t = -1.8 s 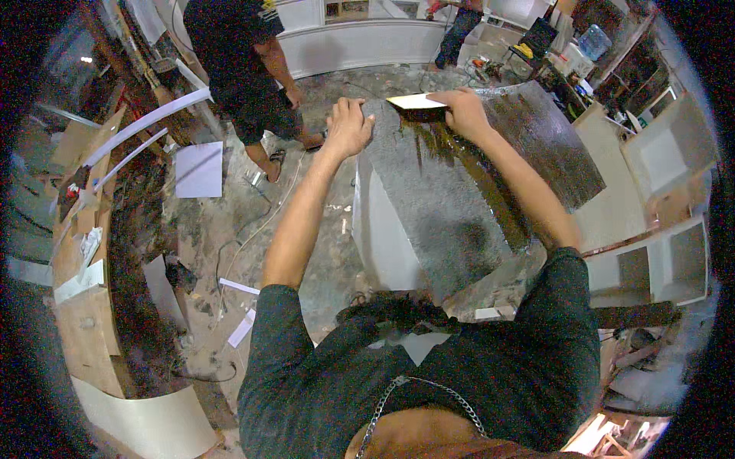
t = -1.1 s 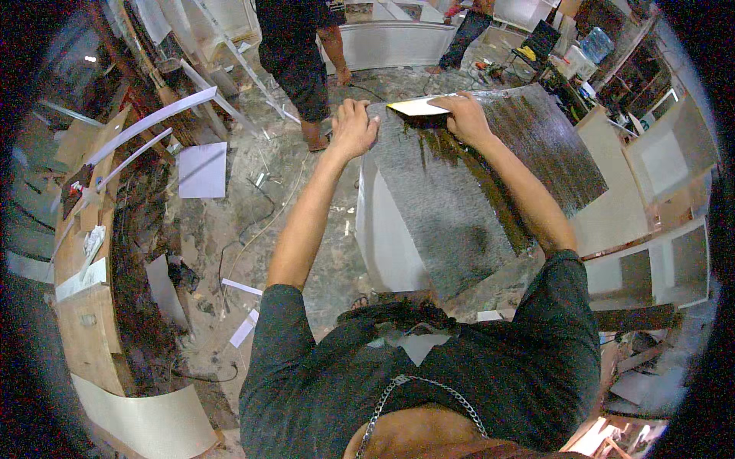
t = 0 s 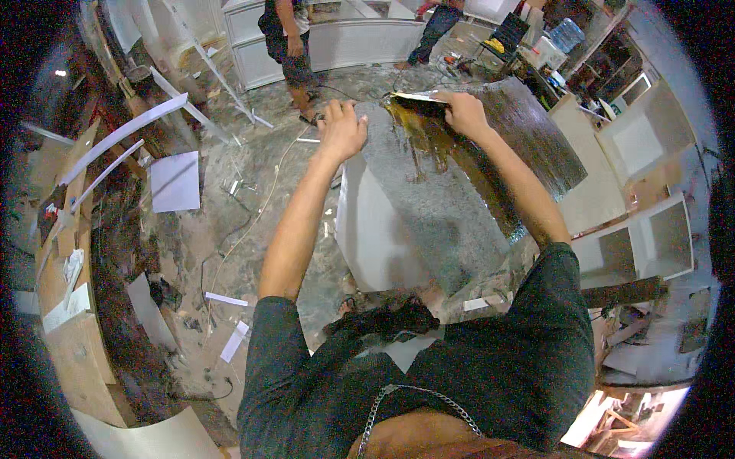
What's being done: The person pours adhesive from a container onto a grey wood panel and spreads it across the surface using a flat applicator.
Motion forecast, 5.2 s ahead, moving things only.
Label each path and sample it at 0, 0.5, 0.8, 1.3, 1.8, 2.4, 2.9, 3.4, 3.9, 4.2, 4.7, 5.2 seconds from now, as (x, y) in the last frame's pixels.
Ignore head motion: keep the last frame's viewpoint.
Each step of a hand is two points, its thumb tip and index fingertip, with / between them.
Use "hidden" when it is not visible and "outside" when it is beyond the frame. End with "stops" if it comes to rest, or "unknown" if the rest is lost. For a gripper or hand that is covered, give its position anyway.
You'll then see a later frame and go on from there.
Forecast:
white flat adhesive spreader: (418, 101) (414, 113) (410, 111) (439, 141) (477, 195) (511, 262) (567, 259) (606, 208) (593, 156) (592, 156) (583, 160) (571, 164)
large thin grey wood panel: (465, 166) (468, 169) (468, 169) (464, 169) (457, 164) (453, 170) (450, 167) (475, 164) (478, 169) (484, 169) (474, 171) (446, 177)
left hand: (365, 120)/(351, 103) (365, 121)/(350, 103) (364, 120)/(350, 103) (361, 118)/(350, 101) (351, 115)/(341, 98) (344, 112)/(336, 95) (337, 106)/(318, 87) (359, 132)/(354, 128) (275, 143)/(280, 137) (279, 137)/(287, 134) (272, 136)/(280, 136) (258, 165)/(265, 159)
right hand: (452, 109)/(435, 95) (447, 111)/(425, 103) (442, 111)/(420, 100) (476, 142)/(455, 134) (515, 195)/(495, 185) (542, 266)/(524, 253) (561, 272)/(564, 268) (602, 217)/(604, 208) (593, 163)/(590, 152) (593, 162)/(590, 151) (583, 167)/(581, 156) (574, 169)/(565, 160)

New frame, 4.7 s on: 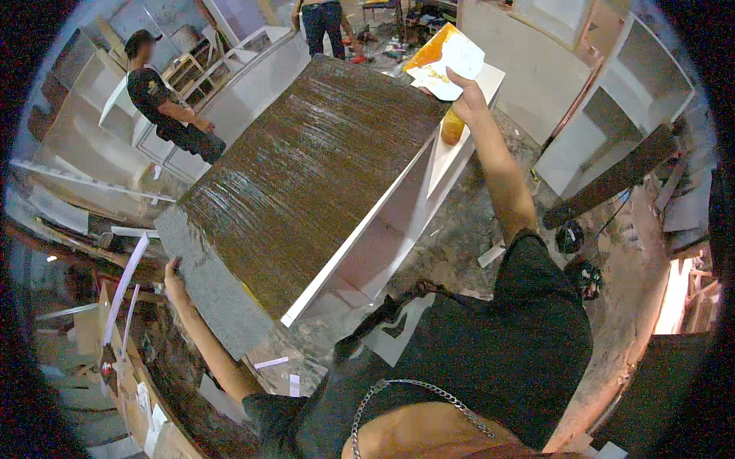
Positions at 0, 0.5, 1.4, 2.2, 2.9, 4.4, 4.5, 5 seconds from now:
white flat adhesive spreader: (444, 61) (437, 76) (450, 64) (445, 66) outside (199, 230) (207, 247) (271, 291)
large thin grey wood panel: (304, 186) (291, 206) (288, 205) (279, 204) (281, 200) (271, 190) (272, 185) (282, 199)
left hand: (170, 261)/(178, 255) (183, 280)/(187, 271) (198, 263)/(196, 250) (200, 264)/(198, 256) (199, 261)/(203, 253) (213, 218)/(201, 209) stops
right hand: (447, 70)/(443, 58) (444, 80)/(430, 77) (449, 70)/(439, 64) (447, 72)/(441, 68) (369, 7)/(362, 7) (223, 250)/(212, 236) (228, 261)/(217, 249) (293, 331)/(284, 314)

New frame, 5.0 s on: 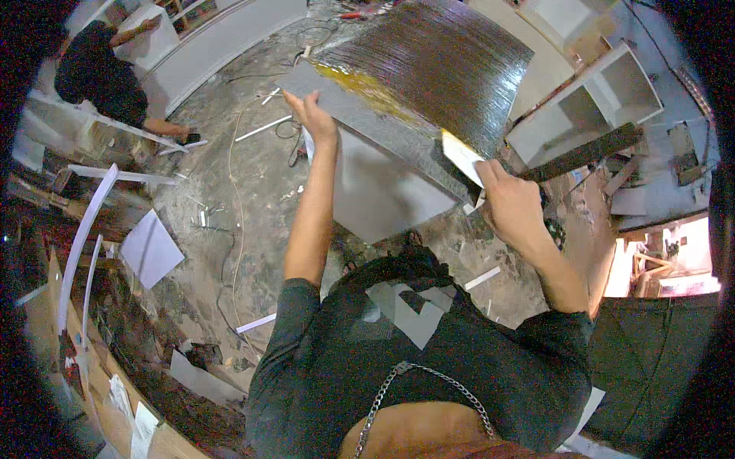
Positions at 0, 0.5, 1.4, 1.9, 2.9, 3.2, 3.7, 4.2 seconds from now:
white flat adhesive spreader: (463, 157) (566, 108) (327, 42) (340, 58) (324, 58) (346, 65) (396, 91) (432, 110)
left hand: (316, 96)/(284, 88) (312, 82)/(300, 74) (302, 79)/(304, 79) (297, 80)/(293, 79) (294, 81)/(295, 82) (295, 80)/(290, 85) (289, 82)/(293, 90) (297, 78)/(299, 83)
right hand: (489, 196)/(485, 177) (573, 136)/(571, 119) (358, 34)/(332, 30) (373, 39)/(348, 39) (357, 40)/(334, 41) (379, 43)/(353, 47) (438, 75)/(407, 76) (471, 99)/(443, 96)

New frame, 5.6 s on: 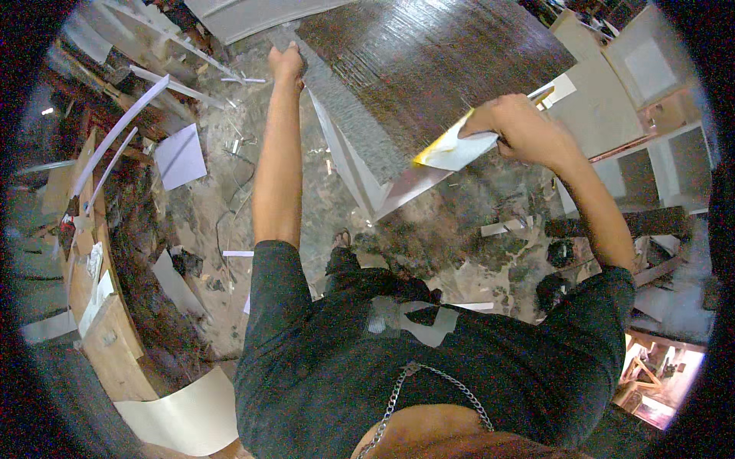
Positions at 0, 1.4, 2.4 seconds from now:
white flat adhesive spreader: (455, 146) (605, 156) outside
large thin grey wood panel: (419, 63) (345, 52) hidden
left hand: (284, 44)/(280, 42) (208, 80)/(218, 76) unknown
right hand: (493, 140)/(465, 133) (600, 176)/(604, 160) (461, 8)/outside

